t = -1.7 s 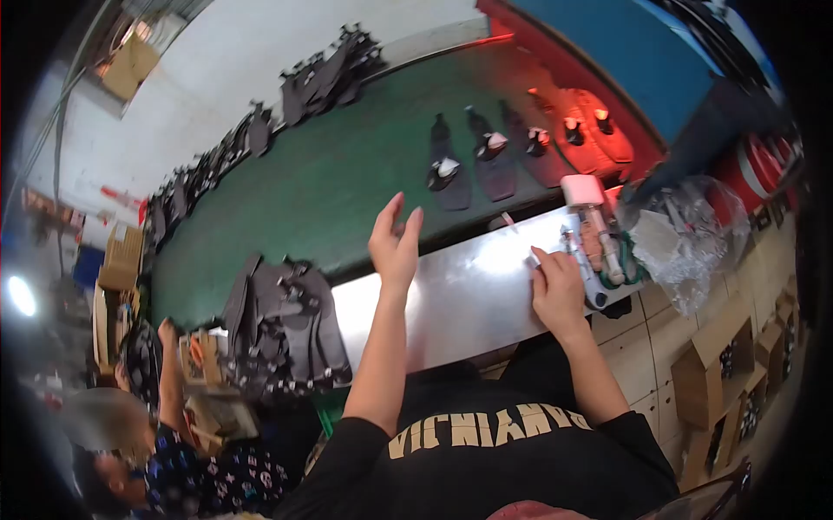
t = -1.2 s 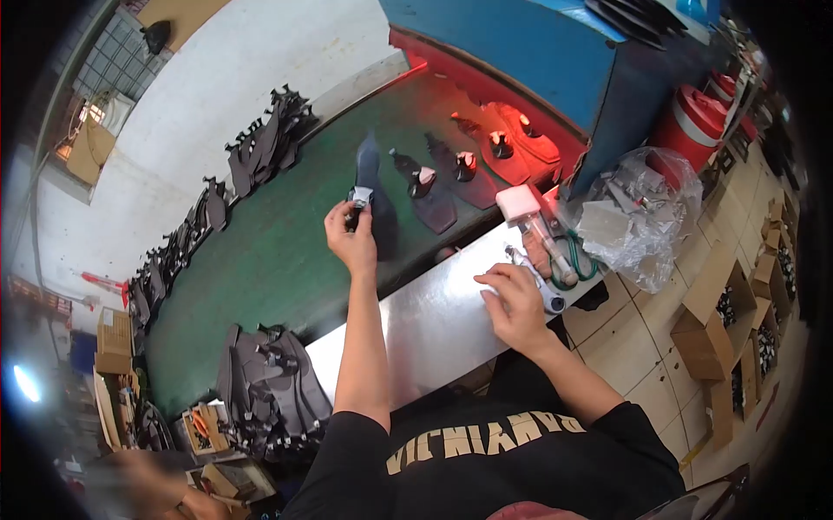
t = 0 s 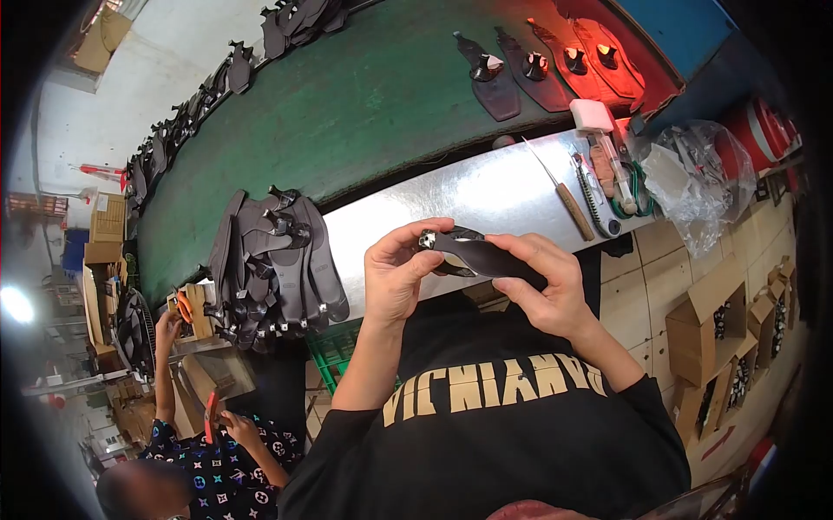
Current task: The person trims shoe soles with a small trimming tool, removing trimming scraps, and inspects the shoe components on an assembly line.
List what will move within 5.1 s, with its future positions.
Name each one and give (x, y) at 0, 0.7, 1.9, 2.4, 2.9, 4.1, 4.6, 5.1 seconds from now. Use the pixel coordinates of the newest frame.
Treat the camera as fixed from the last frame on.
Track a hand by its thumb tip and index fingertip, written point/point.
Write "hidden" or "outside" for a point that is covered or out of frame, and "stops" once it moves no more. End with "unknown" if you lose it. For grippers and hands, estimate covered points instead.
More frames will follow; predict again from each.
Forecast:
black heeled shoe sole: (484, 257) (497, 267) (499, 275) (492, 272) (496, 284) (470, 197) (484, 198) (473, 192)
wooden-handled trimming tool: (561, 190) (561, 190) (561, 190) (561, 190) (561, 190) (498, 225) (491, 249) (475, 254)
left hand: (439, 256)/(435, 226) (449, 271)/(456, 240) (460, 273)/(468, 239) (457, 266)/(464, 232) (463, 265)/(478, 255) (418, 235)/(436, 233) (431, 227)/(455, 231) (384, 225)/(402, 237)
right hand: (503, 280)/(495, 239) (510, 282)/(498, 244) (497, 296)/(492, 282) (488, 295)/(491, 281) (495, 281)/(509, 272) (507, 257)/(493, 219) (488, 259)/(471, 237) (491, 268)/(476, 265)

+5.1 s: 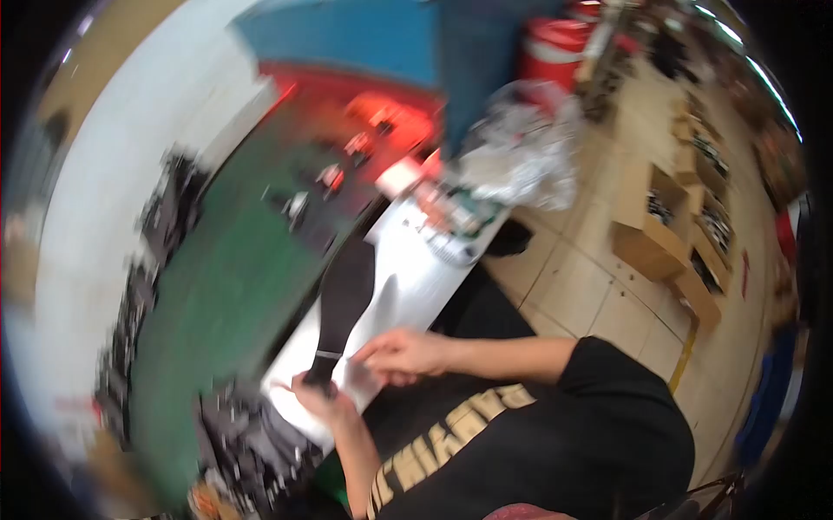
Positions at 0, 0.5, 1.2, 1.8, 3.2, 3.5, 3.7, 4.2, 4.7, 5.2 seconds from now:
black heeled shoe sole: (341, 309) (282, 303) (202, 443) hidden hidden hidden hidden hidden hidden hidden
black heeled shoe sole: (303, 218) (303, 218) (303, 218) (300, 225) (340, 383) (343, 382) (344, 382) (351, 385) (363, 383) (370, 375)
wooden-handled trimming tool: (354, 360) (339, 378) (383, 256) hidden (401, 261) stops
left hand: (287, 374)/(305, 376) (273, 369)/(298, 365) (190, 498)/(198, 488) (299, 217)/(283, 217) (321, 398)/(306, 378) (325, 399)/(310, 379) (327, 399)/(312, 380) (333, 402)/(316, 382) (344, 411)/(330, 389) (345, 392)/(337, 367)
right hand: (371, 362)/(361, 366) (357, 377)/(355, 375) (400, 268)/(383, 244) (413, 258)/(395, 247) (369, 390)/(338, 369) (371, 388)/(341, 369) (373, 385)/(341, 369) (373, 388)/(343, 376) (373, 393)/(345, 378) (374, 381)/(364, 378)

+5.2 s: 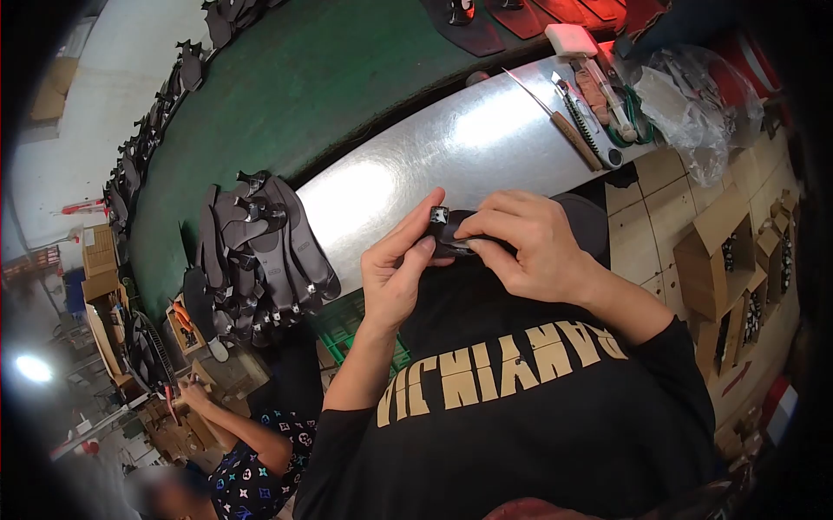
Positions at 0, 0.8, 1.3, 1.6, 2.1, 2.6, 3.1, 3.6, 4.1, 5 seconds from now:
black heeled shoe sole: (482, 234) (478, 235) (486, 237) (495, 238) (501, 232) (493, 240) (417, 149) (437, 156) (457, 153) (430, 152)
wooden-handled trimming tool: (556, 118) (556, 118) (556, 118) (556, 118) (556, 118) (556, 118) (555, 109) (504, 158) (472, 211) (435, 271)
left hand: (426, 240)/(434, 202) (428, 242)/(432, 204) (434, 227)/(451, 207) (446, 231)/(461, 219) (443, 233)/(447, 224) (437, 243)/(443, 238) (340, 213)/(338, 189) (388, 195)/(412, 189) (405, 189)/(432, 190) (326, 208)/(384, 206)
right hand: (482, 245)/(473, 234) (474, 262)/(470, 244) (480, 241)/(491, 234) (480, 237)/(493, 230) (476, 233)/(486, 230) (469, 247)/(472, 238) (542, 112)/(544, 87) (523, 178)/(502, 156) (471, 218)/(453, 196) (449, 279)/(446, 276)

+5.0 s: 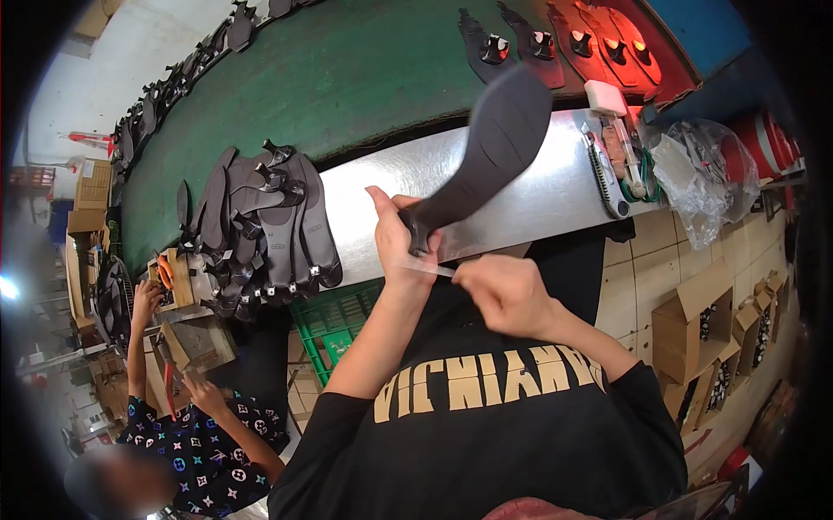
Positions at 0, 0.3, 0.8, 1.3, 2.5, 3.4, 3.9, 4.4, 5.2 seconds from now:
black heeled shoe sole: (479, 162) (420, 134) (204, 188) (250, 177) hidden hidden hidden hidden hidden
black heeled shoe sole: (492, 55) (492, 55) (492, 55) (492, 55) (502, 214) (511, 233) (505, 245) stops
wooden-handled trimming tool: (453, 274) (467, 244) (579, 140) (588, 152) (579, 174) stops
left hand: (365, 190)/(419, 203) (386, 187)/(428, 196) (175, 252)/(183, 235) (453, 63)/(424, 44) (448, 209)/(447, 176) (468, 236)/(472, 197) (449, 247)/(459, 210) (452, 254)/(476, 217) (461, 240)/(474, 201)
right hand: (468, 282)/(467, 279) (471, 255)/(470, 251) (584, 173)/(585, 144) (592, 167)/(588, 147) (520, 244)/(523, 189) (518, 252)/(513, 207) (519, 261)/(519, 213) (513, 261)/(511, 221) (503, 277)/(502, 253)

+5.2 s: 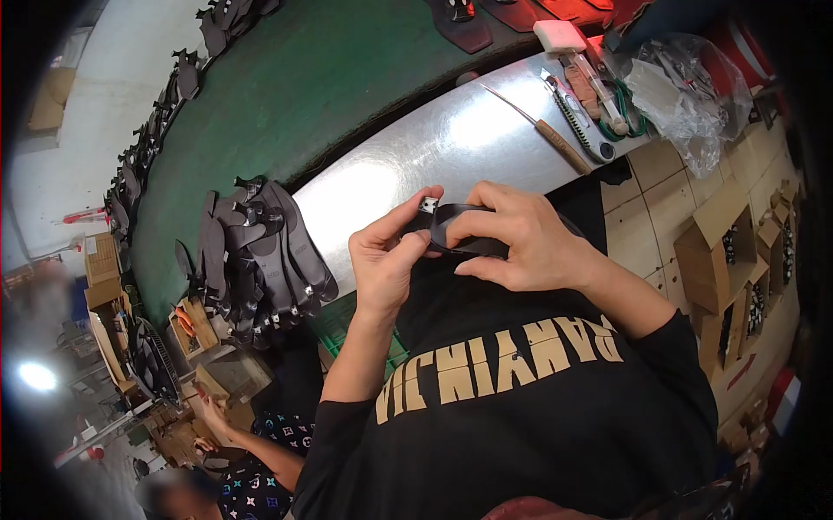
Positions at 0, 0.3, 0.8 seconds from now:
right hand: (473, 265)/(463, 242) (464, 257)/(462, 241) (472, 238)/(484, 228)

